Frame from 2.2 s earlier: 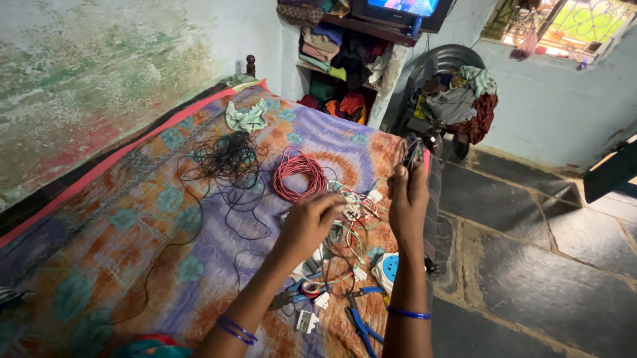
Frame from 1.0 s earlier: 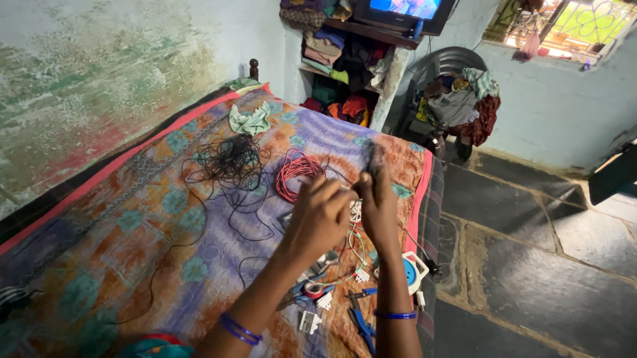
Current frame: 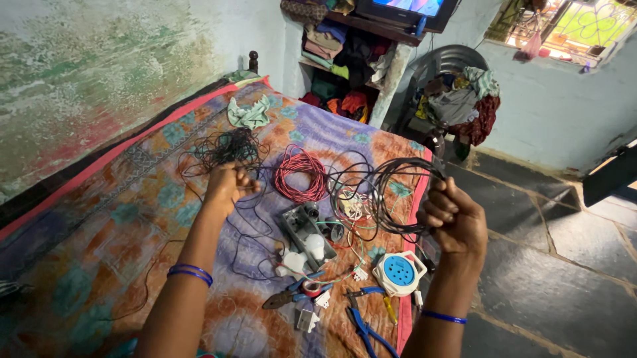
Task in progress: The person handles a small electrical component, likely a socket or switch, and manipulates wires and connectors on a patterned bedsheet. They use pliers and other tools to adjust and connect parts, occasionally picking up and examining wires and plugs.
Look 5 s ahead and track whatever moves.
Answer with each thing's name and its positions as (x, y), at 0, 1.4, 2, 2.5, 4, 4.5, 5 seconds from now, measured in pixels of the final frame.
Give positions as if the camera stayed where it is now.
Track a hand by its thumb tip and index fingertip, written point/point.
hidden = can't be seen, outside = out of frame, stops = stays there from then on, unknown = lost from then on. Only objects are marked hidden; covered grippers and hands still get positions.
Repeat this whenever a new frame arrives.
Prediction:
coiled black cable: (406, 196) (458, 182) (505, 189) (411, 172) (437, 166) (369, 180) (367, 201)
left hand: (239, 168)/(239, 174) (327, 217)/(331, 225) (235, 221)/(229, 230) (364, 205)/(368, 198) (370, 279)/(370, 266) (374, 185)/(370, 178) (330, 176)/(335, 174)
right hand: (453, 180)/(445, 188) (518, 179)/(507, 185) (561, 199)/(554, 205) (460, 164)/(446, 171) (427, 169)/(423, 169) (376, 187)/(366, 186) (416, 178)/(401, 192)

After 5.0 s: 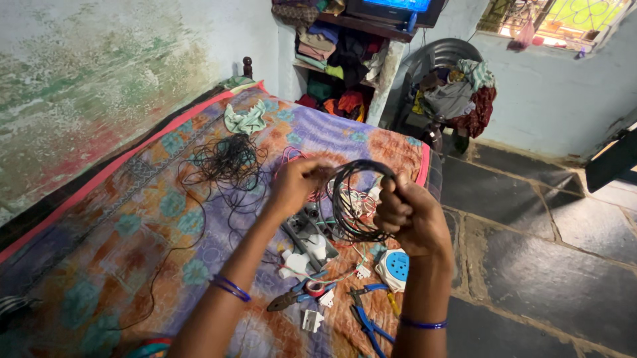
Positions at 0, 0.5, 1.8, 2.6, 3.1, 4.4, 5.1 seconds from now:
coiled black cable: (362, 200) (444, 169) (373, 188) (409, 163) (351, 208) (452, 177) (385, 195)
left hand: (326, 177)/(331, 175) (338, 254)/(340, 246) (320, 180)/(329, 176) (369, 243)/(376, 235) (334, 173)/(329, 167) (249, 261)/(249, 233) (337, 158)/(341, 158)
right hand: (408, 175)/(394, 189) (475, 169)/(461, 170) (425, 171)/(406, 183) (398, 169)/(392, 171) (381, 187)/(365, 204) (512, 177)/(503, 178) (423, 177)/(409, 188)

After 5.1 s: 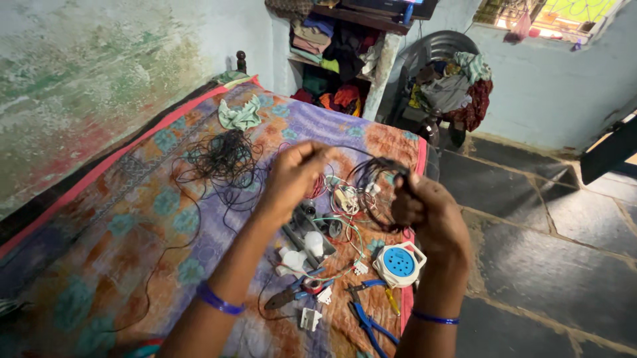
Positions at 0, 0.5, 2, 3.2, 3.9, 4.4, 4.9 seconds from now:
coiled black cable: (380, 192) (396, 170) (364, 196) (352, 184) (359, 188) (422, 175) (338, 193)
left hand: (331, 155)/(335, 154) (340, 195)/(347, 197) (322, 162)/(327, 155) (341, 187)/(340, 178) (305, 189)/(317, 184) (331, 254)/(337, 246) (339, 200)/(341, 192)
right hand: (419, 173)/(405, 184) (454, 162)/(438, 168) (417, 180)/(400, 191) (358, 188)/(352, 189) (408, 171)/(392, 177) (450, 170)/(438, 172) (347, 187)/(336, 187)

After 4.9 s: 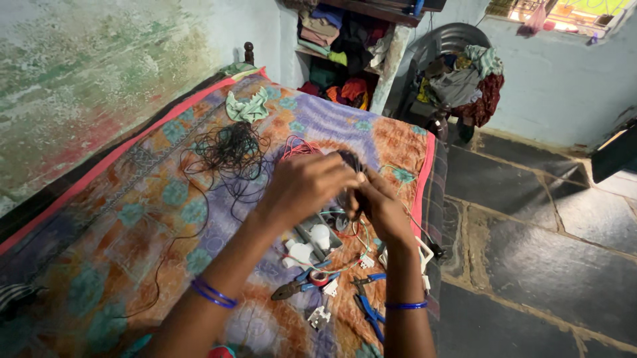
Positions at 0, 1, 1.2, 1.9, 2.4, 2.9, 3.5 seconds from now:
coiled black cable: (351, 177) (333, 182) (333, 178) (302, 206) (289, 227) (288, 226) (281, 222)
left hand: (352, 184)/(354, 177) (300, 190)/(307, 179) (288, 187)/(325, 187) (280, 203)/(275, 185) (272, 224)/(266, 201) (270, 224)/(270, 225) (273, 214)/(274, 211)
right hand: (360, 171)/(349, 171) (383, 167)/(369, 178) (380, 171)/(364, 185) (310, 205)/(317, 198) (298, 223)/(301, 217) (305, 217)/(303, 223) (290, 226)/(291, 215)

